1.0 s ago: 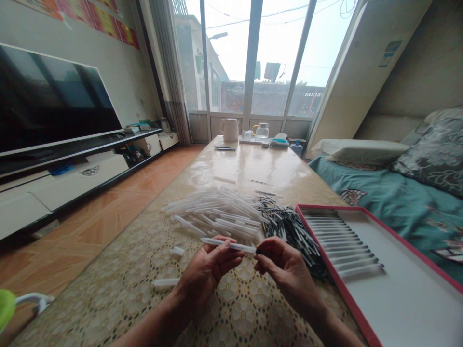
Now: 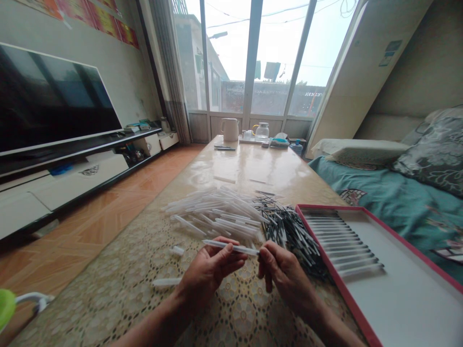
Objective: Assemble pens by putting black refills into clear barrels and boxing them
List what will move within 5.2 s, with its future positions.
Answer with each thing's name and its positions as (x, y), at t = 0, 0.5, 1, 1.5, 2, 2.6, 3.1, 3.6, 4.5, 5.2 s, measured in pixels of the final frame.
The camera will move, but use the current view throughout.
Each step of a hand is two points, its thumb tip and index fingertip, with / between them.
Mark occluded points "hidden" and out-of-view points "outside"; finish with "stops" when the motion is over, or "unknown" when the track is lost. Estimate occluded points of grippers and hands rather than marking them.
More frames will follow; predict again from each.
clear pen barrel: (231, 247) (231, 247) (230, 246) (232, 247) (232, 248) (233, 247) (235, 242) (238, 251) (251, 242) (251, 253)
small clear pen cap: (178, 251) (178, 251) (178, 251) (178, 251) (178, 251) (178, 251) (178, 251) (178, 251) (184, 247) (226, 243)
left hand: (236, 246)/(236, 245) (236, 246)/(236, 245) (236, 246)/(235, 244) (237, 247)/(236, 246) (236, 247)/(235, 246) (235, 247)/(235, 246) (229, 240)/(229, 239) (240, 253)/(238, 251) (195, 244)/(193, 244) (228, 240)/(225, 242)
right hand: (260, 250)/(260, 265) (260, 250)/(259, 268) (258, 252)/(258, 261) (258, 252)/(260, 272) (257, 253)/(259, 271) (258, 251)/(260, 272) (260, 250)/(261, 269) (257, 258)/(253, 255) (263, 253)/(262, 259) (264, 266)/(260, 265)

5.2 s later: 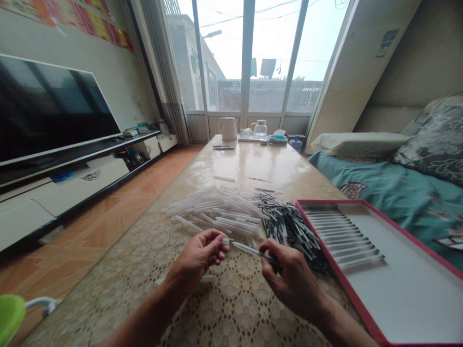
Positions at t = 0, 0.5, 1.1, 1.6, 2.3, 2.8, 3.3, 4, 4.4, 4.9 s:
clear pen barrel: (250, 250) (246, 250) (247, 257) (259, 236) (358, 272) (365, 267) stops
clear pen barrel: (203, 280) (203, 280) (203, 280) (203, 280) (203, 280) (203, 280) (200, 281) (223, 250) (219, 238) (208, 229)
black pen refill: hidden hidden hidden hidden hidden hidden hidden hidden (288, 235) (252, 238)
left hand: (228, 238)/(225, 240) (233, 243)/(230, 247) (238, 252)/(235, 255) (231, 240)/(229, 229) (226, 234)/(226, 232) (227, 243)/(224, 247) (196, 276)/(201, 280) (227, 254)/(235, 243) (230, 242)/(205, 210) (207, 227)/(209, 225)
right hand: (265, 262)/(260, 261) (258, 259)/(260, 264) (259, 264)/(264, 278) (274, 246)/(271, 253) (368, 273)/(365, 274) (309, 255)/(307, 258) (283, 237)/(281, 238) (276, 240)/(274, 237) (289, 235)/(284, 229) (280, 242)/(274, 246)

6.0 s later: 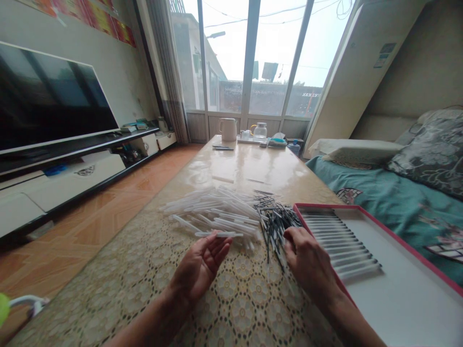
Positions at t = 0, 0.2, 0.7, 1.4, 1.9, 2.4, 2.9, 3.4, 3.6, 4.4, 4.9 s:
clear pen barrel: (219, 234) (216, 234) (220, 240) (226, 246) (227, 247) (228, 248) (228, 246) (227, 246) (227, 247) (232, 243) (232, 244)
small black end plug: hidden hidden (274, 242) (254, 251) (257, 253) hidden hidden hidden hidden hidden hidden
left hand: (216, 237)/(218, 233) (217, 237)/(218, 234) (228, 242)/(224, 238) (235, 247)/(232, 245) (238, 250)/(234, 247) (237, 249)/(235, 247) (236, 249)/(234, 247) (236, 248)/(234, 247) (237, 249)/(234, 247) (229, 240)/(227, 240) (230, 241)/(228, 241)
right hand: (288, 240)/(284, 243) (294, 246)/(290, 245) (274, 243)/(274, 245) (253, 254)/(254, 255) (258, 249)/(258, 267) (256, 250)/(257, 266) (253, 254)/(254, 262) (254, 254)/(255, 264) (255, 253)/(257, 269) (258, 249)/(257, 259) (258, 249)/(259, 264)

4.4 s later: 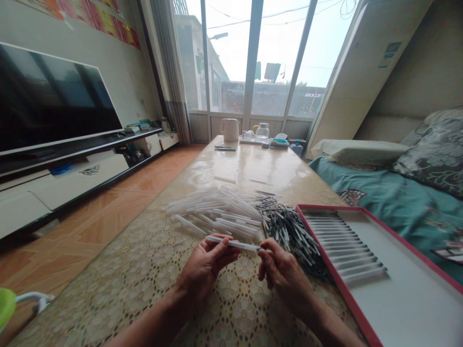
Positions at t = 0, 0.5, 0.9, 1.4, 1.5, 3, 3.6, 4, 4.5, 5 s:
clear pen barrel: (234, 244) (235, 245) (237, 250) (234, 251) (235, 252) (245, 246) (243, 247) (245, 253) (248, 259) (277, 217)
left hand: (231, 241)/(229, 241) (232, 241)/(230, 241) (236, 246)/(235, 246) (240, 252)/(240, 250) (241, 253)/(242, 252) (218, 228)/(216, 224) (226, 234)/(222, 237) (236, 248)/(235, 249) (241, 256)/(240, 255) (234, 243)/(234, 234)
right hand: (260, 250)/(259, 260) (260, 250)/(261, 266) (261, 248)/(265, 273) (257, 257)/(253, 265) (254, 261)/(251, 267) (263, 259)/(263, 266) (264, 260)/(266, 268) (260, 261)/(262, 269) (257, 265)/(261, 283) (289, 234)/(281, 237)

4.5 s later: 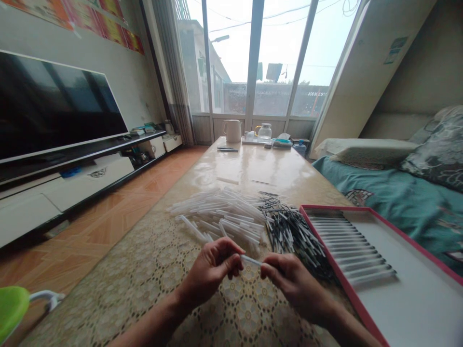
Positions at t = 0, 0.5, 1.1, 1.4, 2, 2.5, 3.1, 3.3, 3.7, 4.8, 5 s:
clear pen barrel: (251, 260) (281, 219) (376, 292) (369, 288) (393, 301) stops
clear pen barrel: (224, 231) (224, 231) (224, 231) (224, 231) (224, 231) (224, 231) (231, 244) (229, 245) (221, 239) (214, 234) (219, 238)
black pen refill: hidden hidden hidden hidden hidden hidden hidden hidden (284, 241) (248, 244) (250, 248)
left hand: (244, 257)/(244, 257) (237, 244)/(237, 235) (239, 248)/(240, 245) (238, 247)/(239, 247) (224, 238)/(224, 239) (223, 238)/(222, 239) (243, 249)/(243, 249) (238, 243)/(241, 246) (229, 236)/(234, 240) (218, 232)/(219, 235) (226, 236)/(225, 237)
right hand: (260, 266)/(265, 284) (292, 236)/(285, 238) (392, 295)/(386, 300) (377, 286)/(377, 284) (270, 254)/(268, 259) (242, 266)/(245, 266) (256, 254)/(253, 259) (257, 252)/(256, 256) (283, 244)/(286, 248) (267, 255)/(262, 257) (266, 254)/(264, 254)

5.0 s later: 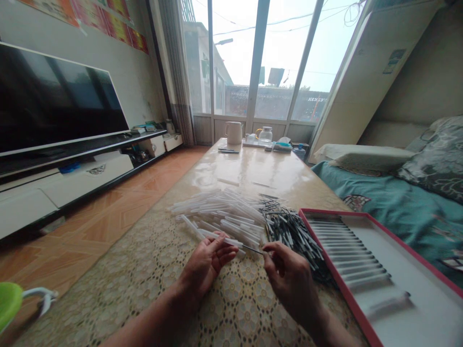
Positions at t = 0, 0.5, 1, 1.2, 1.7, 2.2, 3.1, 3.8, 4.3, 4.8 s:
clear pen barrel: (221, 238) (221, 234) (221, 235) (220, 235) (221, 237) (228, 241) (232, 245) stops
left hand: (227, 236)/(226, 237) (225, 236)/(226, 235) (223, 236)/(224, 234) (223, 236)/(224, 234) (226, 237)/(226, 236) (235, 242)/(235, 241) (238, 245)/(239, 245) stops
right hand: (267, 255)/(264, 255) (299, 234)/(287, 240) (307, 252)/(302, 251) (309, 255)/(304, 252) (297, 253)/(291, 252) (258, 253)/(257, 252) (254, 254)/(260, 257) (262, 248)/(259, 266) (261, 251)/(260, 264) (258, 251)/(259, 262)

